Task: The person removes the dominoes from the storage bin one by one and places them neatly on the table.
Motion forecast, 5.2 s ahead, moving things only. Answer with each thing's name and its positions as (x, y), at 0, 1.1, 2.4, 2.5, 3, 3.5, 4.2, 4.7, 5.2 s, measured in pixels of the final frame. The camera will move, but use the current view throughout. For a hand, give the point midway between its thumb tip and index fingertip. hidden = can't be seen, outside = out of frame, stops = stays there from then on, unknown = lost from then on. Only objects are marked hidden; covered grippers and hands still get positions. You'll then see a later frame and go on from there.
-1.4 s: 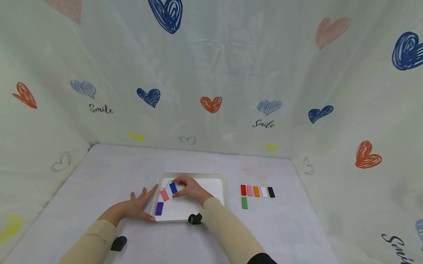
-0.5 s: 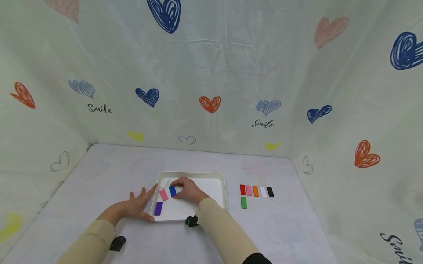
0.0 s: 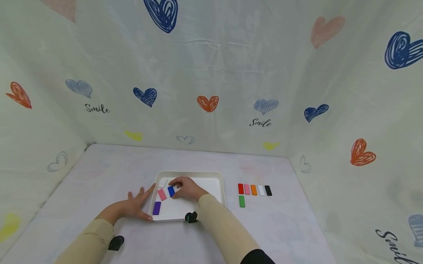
blue domino: (171, 191) (185, 204) (227, 208) (231, 208) (244, 209) (249, 207) (250, 204) stops
right hand: (167, 193) (179, 207) (223, 210) (226, 210) (239, 212) (246, 209) (249, 205) stops

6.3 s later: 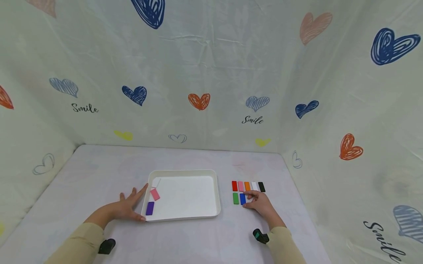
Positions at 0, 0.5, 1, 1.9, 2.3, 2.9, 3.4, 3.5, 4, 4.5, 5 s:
right hand: (242, 200) (241, 200) (230, 198) (187, 198) (172, 197) (163, 194) (157, 190) (157, 189) stops

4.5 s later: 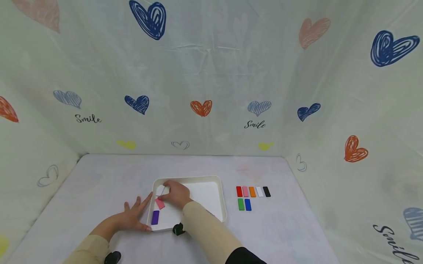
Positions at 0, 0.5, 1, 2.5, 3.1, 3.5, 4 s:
white domino: (160, 190) (162, 191) (164, 193) (161, 200) (165, 202) (174, 201) (185, 206)
right hand: (158, 193) (159, 195) (160, 196) (162, 204) (166, 202) (172, 199) (180, 202)

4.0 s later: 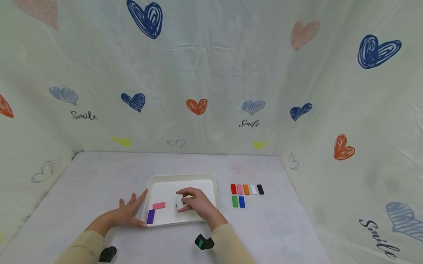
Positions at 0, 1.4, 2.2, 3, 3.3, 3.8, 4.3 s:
white domino: (180, 202) (218, 197) (231, 198) (248, 201) stops
right hand: (175, 199) (214, 198) (228, 199) (246, 202) stops

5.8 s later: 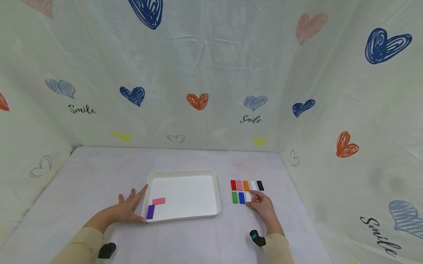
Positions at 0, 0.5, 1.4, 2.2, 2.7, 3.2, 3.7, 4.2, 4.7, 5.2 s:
purple domino: (150, 212) (150, 212) (150, 212) (150, 212) (150, 212) (150, 212) (150, 214) (153, 214) (155, 214) (161, 212)
right hand: (247, 199) (233, 201) (198, 202) (165, 208) (153, 212) (148, 215) (146, 215) (148, 216) (150, 217) (157, 212)

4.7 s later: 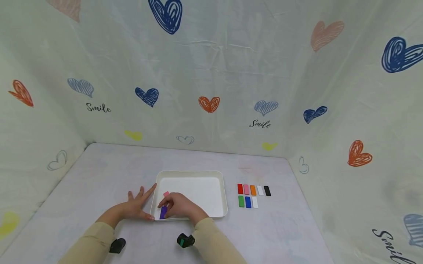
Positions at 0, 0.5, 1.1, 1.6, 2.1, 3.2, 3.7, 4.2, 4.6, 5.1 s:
purple domino: (163, 213) (169, 211) (184, 205) (198, 202) (218, 198) (251, 204) (260, 205) (265, 205) stops
right hand: (158, 216) (165, 211) (181, 204) (194, 200) (216, 195) (249, 205) (259, 208) (264, 207) stops

